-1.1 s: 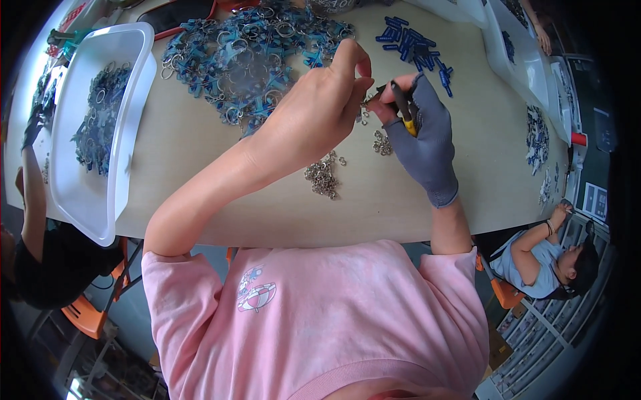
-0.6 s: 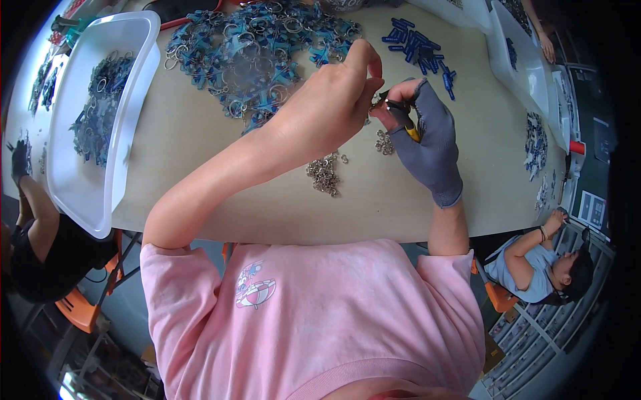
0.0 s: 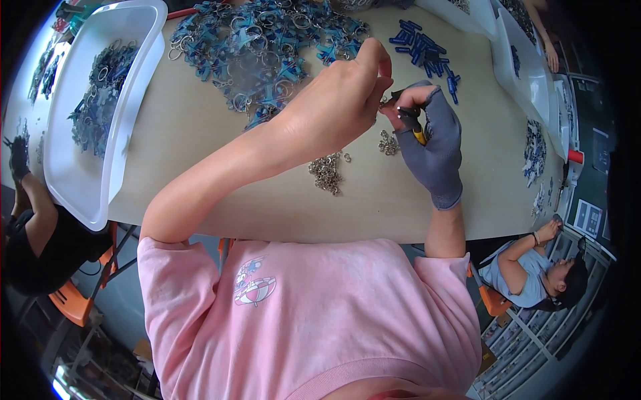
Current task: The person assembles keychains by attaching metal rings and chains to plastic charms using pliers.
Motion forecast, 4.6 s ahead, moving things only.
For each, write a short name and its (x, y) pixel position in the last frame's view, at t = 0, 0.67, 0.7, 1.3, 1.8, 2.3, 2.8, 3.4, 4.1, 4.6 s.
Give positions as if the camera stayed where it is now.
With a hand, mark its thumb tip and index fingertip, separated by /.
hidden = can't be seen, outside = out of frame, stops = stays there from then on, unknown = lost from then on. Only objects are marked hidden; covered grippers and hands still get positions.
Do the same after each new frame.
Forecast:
yellow-handled pliers: (412, 121) (426, 151) (425, 150) (387, 121) (374, 112) (372, 112) (404, 121) (407, 119) (489, 108) (453, 83)
keychain with teal charm: (386, 112) (397, 117) (397, 118) (372, 101) (372, 99) (372, 96) (373, 94) (373, 100) (357, 95) (359, 93)
left hand: (380, 83)/(381, 70) (403, 99)/(407, 108) (403, 98)/(407, 110) (365, 92)/(370, 96) (362, 81)/(367, 91) (354, 99)/(361, 90) (381, 98)/(379, 98) (377, 92)/(381, 99) (358, 79)/(363, 91) (359, 80)/(363, 91)
right hand: (389, 120)/(399, 104) (399, 114)/(416, 116) (399, 114)/(417, 113) (390, 105)/(406, 93) (379, 106)/(396, 98) (367, 111)/(382, 100) (380, 107)/(393, 93) (382, 110)/(392, 96) (465, 101)/(468, 96) (448, 86)/(456, 82)

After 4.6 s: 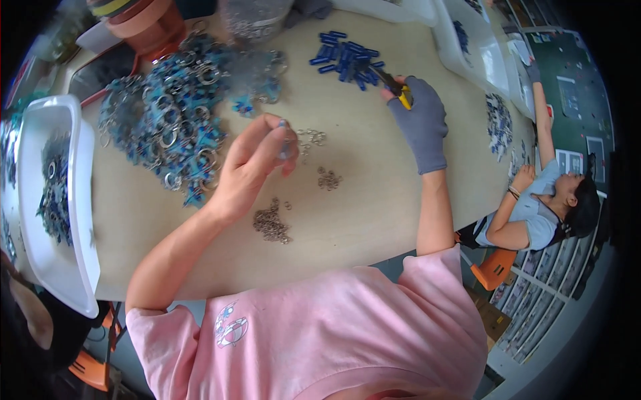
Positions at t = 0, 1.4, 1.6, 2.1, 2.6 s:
yellow-handled pliers: (396, 88) (380, 140) (366, 154) (368, 138) (356, 138)
keychain with teal charm: (284, 143) (298, 147) (298, 148) (297, 144) (290, 146)
small dark blue tag: hidden (331, 132) (320, 140) (320, 138) (314, 145)
left hand: (281, 129)/(289, 138) (294, 131)/(307, 139) (293, 130)/(307, 139) (300, 139)/(307, 138) (298, 149)/(297, 137)
right hand: (391, 92)/(400, 85) (337, 135)/(342, 126) (330, 140)/(336, 130) (331, 134)/(335, 131) (319, 144)/(325, 141)

